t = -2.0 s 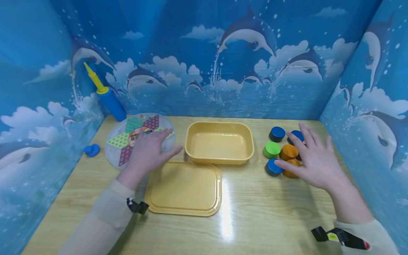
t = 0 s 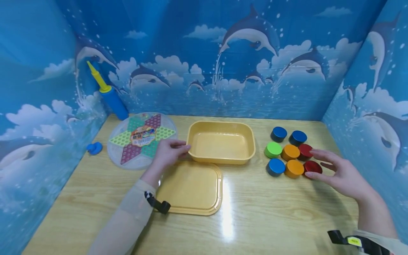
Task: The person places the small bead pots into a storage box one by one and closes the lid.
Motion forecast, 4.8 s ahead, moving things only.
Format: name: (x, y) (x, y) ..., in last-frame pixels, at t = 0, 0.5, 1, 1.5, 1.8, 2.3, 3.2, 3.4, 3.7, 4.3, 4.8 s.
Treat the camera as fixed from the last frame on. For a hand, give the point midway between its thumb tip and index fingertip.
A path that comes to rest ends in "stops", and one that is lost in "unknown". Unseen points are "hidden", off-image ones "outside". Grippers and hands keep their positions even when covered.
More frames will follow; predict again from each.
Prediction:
red bead pot: (312, 169) (312, 169) (313, 169) (314, 167) (316, 161) (305, 147) (252, 128) (242, 128) (231, 127) (214, 132) (204, 135)
right hand: (307, 163) (312, 166) (310, 167) (312, 166) (314, 160) (304, 147) (251, 127) (241, 127) (229, 126) (211, 133) (201, 136)

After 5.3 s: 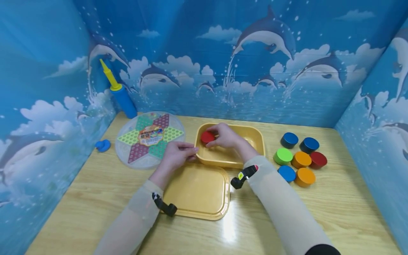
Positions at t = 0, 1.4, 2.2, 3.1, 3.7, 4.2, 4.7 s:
right hand: (205, 139) (222, 134) (245, 138) (281, 152) (305, 164) (309, 173) (303, 176)

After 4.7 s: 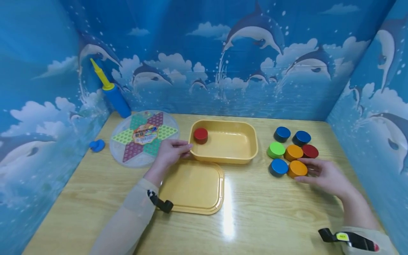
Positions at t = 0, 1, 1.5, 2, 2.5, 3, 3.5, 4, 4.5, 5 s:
orange bead pot: (297, 169) (301, 164) (294, 153) (276, 143) (255, 136) (238, 131) (222, 132) (216, 136) stops
right hand: (295, 169) (300, 162) (292, 153) (275, 142) (254, 135) (236, 130) (220, 132) (213, 136) stops

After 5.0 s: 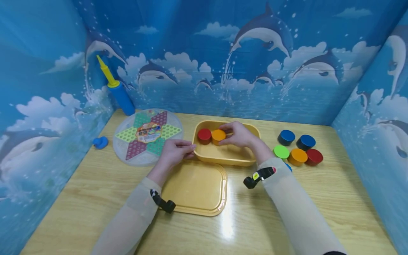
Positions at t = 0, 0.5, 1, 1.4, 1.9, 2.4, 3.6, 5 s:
blue bead pot: (289, 167) (289, 167) (289, 167) (289, 167) (289, 167) (289, 167) (283, 167) (249, 136)
right hand: (218, 136) (231, 133) (253, 135) (274, 143) (284, 158) (286, 167) (280, 167) (248, 134)

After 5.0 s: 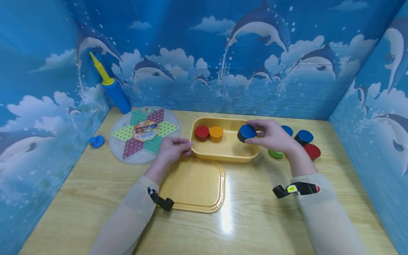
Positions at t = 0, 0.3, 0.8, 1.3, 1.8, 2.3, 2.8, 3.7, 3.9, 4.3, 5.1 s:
blue bead pot: (247, 133) (239, 133) (232, 134) stops
right hand: (245, 131) (237, 131) (228, 133) (227, 134) (227, 134) (231, 132) (242, 131) (275, 137) (278, 141) (275, 145) (270, 149)

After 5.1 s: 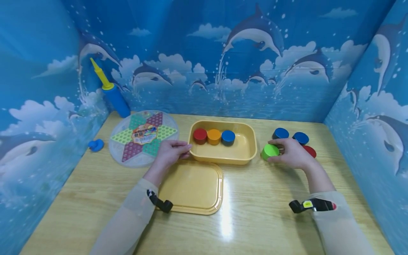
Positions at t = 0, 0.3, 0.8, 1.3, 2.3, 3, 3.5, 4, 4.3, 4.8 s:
green bead pot: (270, 152) (271, 147) (263, 137) (251, 134) (243, 135) (242, 137) stops
right hand: (267, 150) (268, 145) (261, 136) (249, 134) (239, 135) (238, 138) (238, 137) (240, 136) (248, 134) (273, 137)

